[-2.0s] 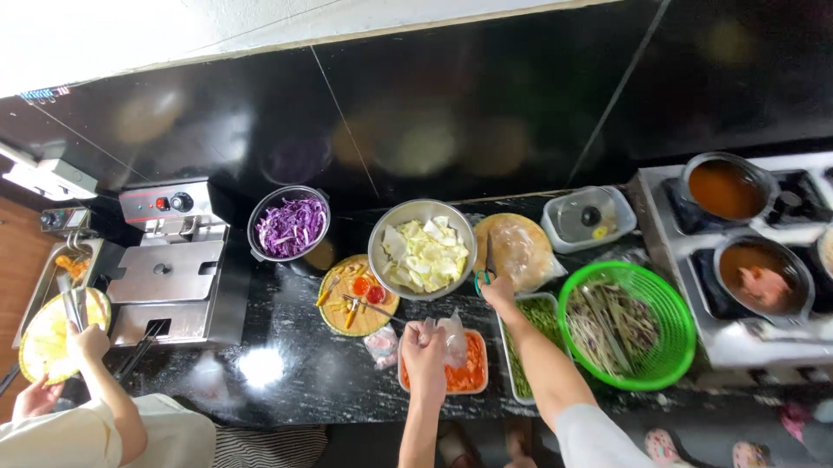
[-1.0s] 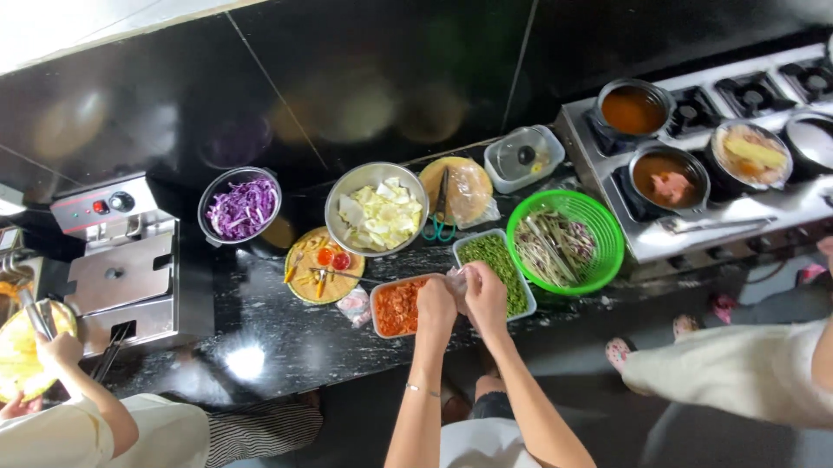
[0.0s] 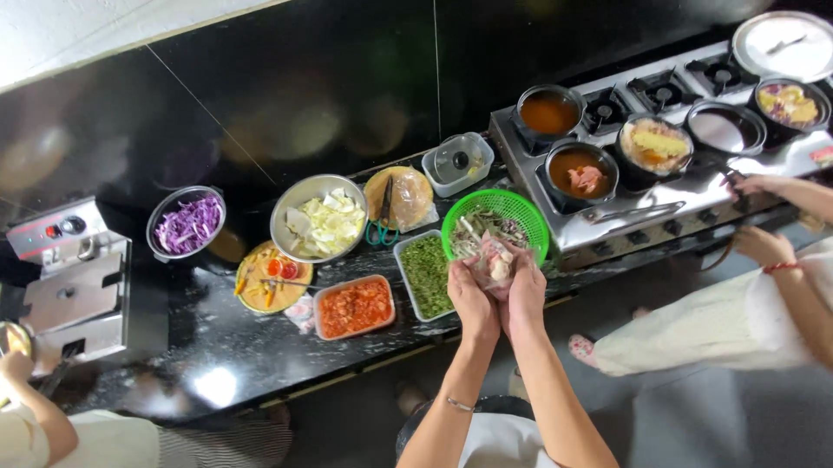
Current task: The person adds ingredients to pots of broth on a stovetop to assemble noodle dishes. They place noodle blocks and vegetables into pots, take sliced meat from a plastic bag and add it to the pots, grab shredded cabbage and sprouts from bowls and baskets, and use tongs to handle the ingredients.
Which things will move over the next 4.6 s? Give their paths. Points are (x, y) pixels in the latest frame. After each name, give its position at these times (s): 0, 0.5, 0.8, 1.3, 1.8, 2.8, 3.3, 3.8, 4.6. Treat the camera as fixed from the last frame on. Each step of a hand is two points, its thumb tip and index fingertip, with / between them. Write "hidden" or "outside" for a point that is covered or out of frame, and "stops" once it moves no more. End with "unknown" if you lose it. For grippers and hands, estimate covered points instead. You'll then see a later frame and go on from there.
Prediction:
clear plastic bag: (493, 265) (536, 249) (539, 242) (488, 241) (454, 224) (462, 232) (474, 231) (448, 222) (404, 229)
portion of sliced meat and seafood: (496, 266) (550, 249) (553, 243) (497, 245) (460, 228) (466, 227) (505, 224) (559, 123) (549, 111)
left hand: (456, 262)/(475, 263) (537, 254)/(535, 254) (561, 255)/(558, 255) (480, 254)/(497, 272) (425, 238)/(438, 239) (415, 219)/(431, 218) (437, 210)/(444, 206) (415, 212)/(419, 209) (384, 230)/(385, 233)
right hand: (527, 251)/(501, 241) (610, 219)/(579, 236) (614, 209)/(583, 230) (550, 214)/(527, 226) (515, 210)/(478, 214) (461, 224)/(475, 200) (518, 219)/(505, 220) (563, 113)/(562, 120) (413, 232)/(419, 217)

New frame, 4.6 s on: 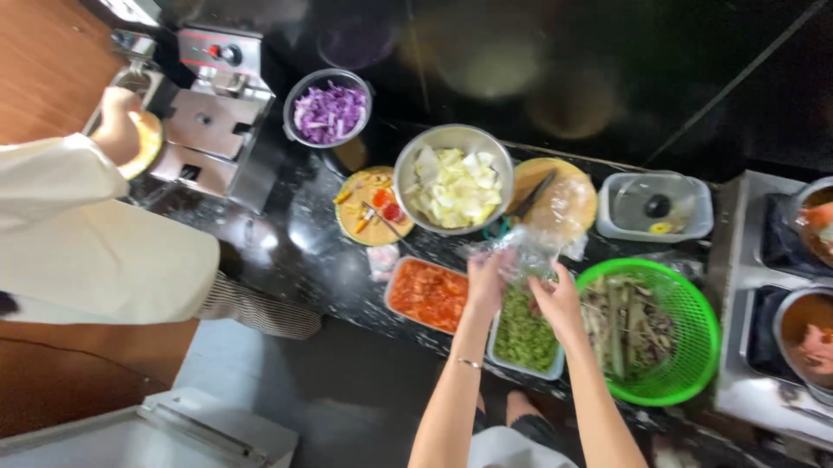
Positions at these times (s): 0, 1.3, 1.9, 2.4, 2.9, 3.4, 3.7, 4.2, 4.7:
clear plastic bag: (523, 252) (550, 219) stops
clear plastic bag: (383, 261) (378, 258) (426, 273) (563, 384) (685, 444) (665, 461) (599, 430) (462, 293) (422, 295)
portion of sliced meat and seafood: (383, 261) (378, 258) (426, 273) (557, 391) outside outside (587, 445) (439, 315) (401, 312)
left hand: (502, 250)/(501, 250) (396, 271)/(370, 264) (429, 305)/(436, 260) (542, 357)/(561, 337) outside/(654, 410) (624, 455)/(611, 408) (585, 432)/(565, 382) (437, 311)/(443, 302) (406, 318)/(394, 304)
right hand: (533, 277)/(550, 260) (423, 275)/(426, 265) (446, 290)/(445, 275) (595, 391)/(607, 376) outside/(817, 417) (708, 428)/(716, 420) (622, 381)/(638, 371) (524, 245)/(518, 242) (498, 214)/(515, 218)

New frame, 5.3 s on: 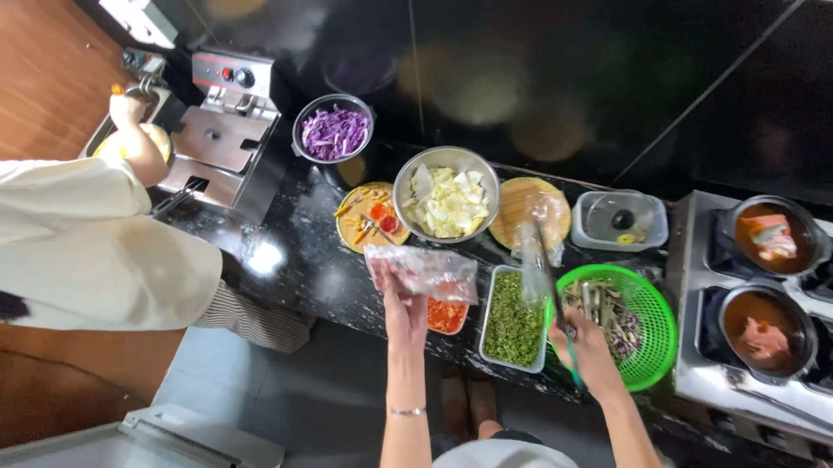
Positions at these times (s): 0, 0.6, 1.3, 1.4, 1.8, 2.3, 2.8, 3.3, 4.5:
teal-handled scissors: (557, 312) (547, 376) (676, 240) (595, 242) (516, 224) (531, 234) stops
clear plastic bag: (422, 273) (442, 261) (406, 281) (407, 282) (407, 287) (445, 281) (501, 311) (532, 313) (533, 315)
portion of sliced meat and seafood: (397, 270) (412, 243) (386, 280) (388, 278) (389, 269) (424, 268) (498, 315) (532, 314) (533, 317)
left hand: (385, 271)/(388, 258) (404, 247)/(418, 232) (370, 278)/(380, 264) (370, 275)/(382, 260) (365, 270)/(391, 249) (399, 272)/(416, 255) (488, 298)/(498, 281) (502, 301)/(519, 300) (527, 324)/(508, 323)
right hand: (548, 329)/(549, 333) (579, 394)/(524, 401) (670, 276)/(605, 285) (586, 240)/(568, 265) (508, 238)/(524, 247) (502, 277)/(483, 246) (510, 284)/(501, 279) (561, 301)/(535, 299) (549, 322)/(550, 317)

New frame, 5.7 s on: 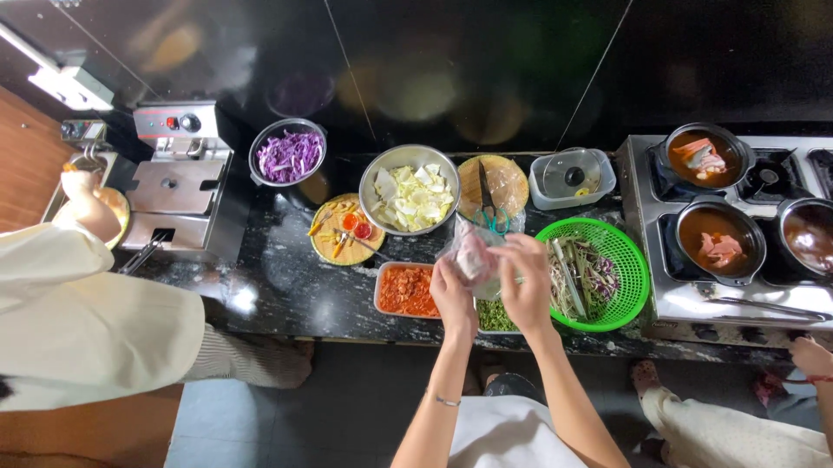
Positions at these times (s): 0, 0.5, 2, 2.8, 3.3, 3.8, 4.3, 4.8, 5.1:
clear plastic bag: (474, 255) (484, 263) (467, 226) (486, 208) stops
portion of sliced meat and seafood: (475, 259) (497, 264) (608, 284) (823, 260) (828, 241) stops
left hand: (444, 260)/(460, 252) (452, 251)/(460, 258) (437, 236)/(430, 232) (559, 254)/(549, 244) (561, 258)/(554, 248) (519, 263)/(520, 254) (455, 247)/(467, 244) (457, 226)/(463, 228) (470, 222)/(476, 223)
right hand: (508, 256)/(514, 241) (493, 272)/(499, 255) (625, 282)/(607, 276) outside (822, 269)/(825, 271) (598, 277)/(593, 270) (555, 261)/(559, 242) (512, 245)/(520, 230) (565, 275)/(577, 265)

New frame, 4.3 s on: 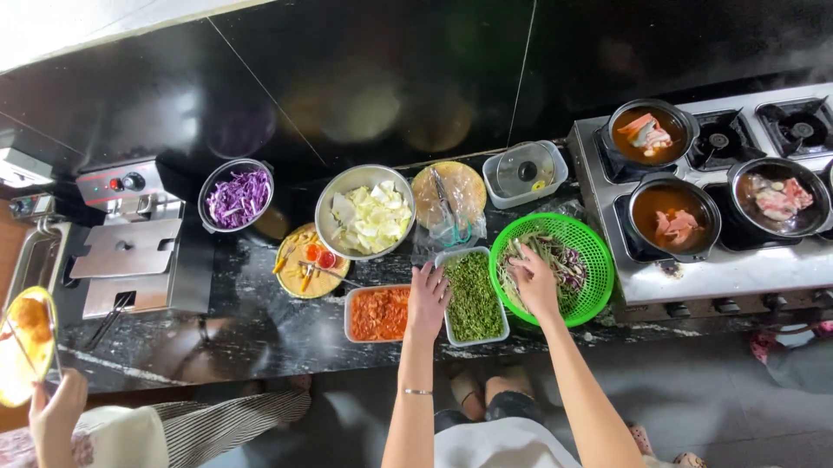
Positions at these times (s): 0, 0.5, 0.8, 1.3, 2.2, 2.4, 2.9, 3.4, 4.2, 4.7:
handful of thin white mushroom strands: hidden hidden hidden hidden hidden hidden hidden (541, 286) (544, 268) (645, 222)
left hand: (415, 269)/(429, 262) (414, 247)/(424, 245) (430, 238)/(438, 237) (455, 241)/(460, 238) (476, 237)/(480, 236) (471, 235)/(476, 233) (468, 234)/(475, 232) (467, 237)/(474, 234) (492, 263)/(497, 257) (539, 260)/(548, 261)
right hand: (516, 266)/(517, 245) (476, 254)/(482, 237) (534, 274)/(544, 262) (545, 292)/(557, 286) (544, 284)/(553, 270) (515, 297)/(532, 280) (519, 303)/(531, 287) (538, 294)/(541, 291) (551, 274)/(545, 272) (644, 236)/(643, 235)

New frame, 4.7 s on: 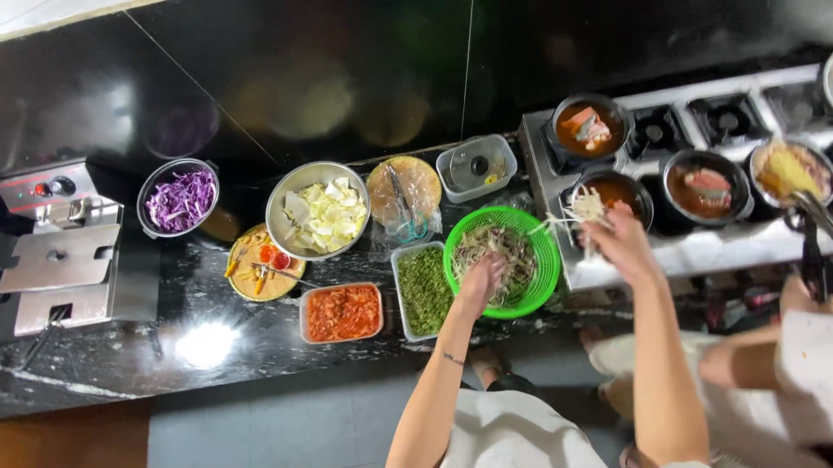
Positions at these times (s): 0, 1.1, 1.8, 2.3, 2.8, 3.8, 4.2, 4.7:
handful of thin white mushroom strands: hidden hidden hidden (484, 257) (529, 231) (680, 175) stops
left hand: (489, 251)/(500, 251) (446, 265)/(452, 257) (423, 289)/(428, 280) (442, 275)/(449, 267) (465, 260)/(473, 252) (456, 264)/(460, 258) (473, 255)/(478, 248) (420, 289)/(424, 280)
right hand: (582, 225)/(582, 223) (493, 272)/(493, 255) (473, 281)/(467, 260) (490, 256)/(487, 252) (542, 233)/(536, 224) (703, 159)/(708, 153) (564, 213)/(565, 204) (469, 270)/(463, 239)

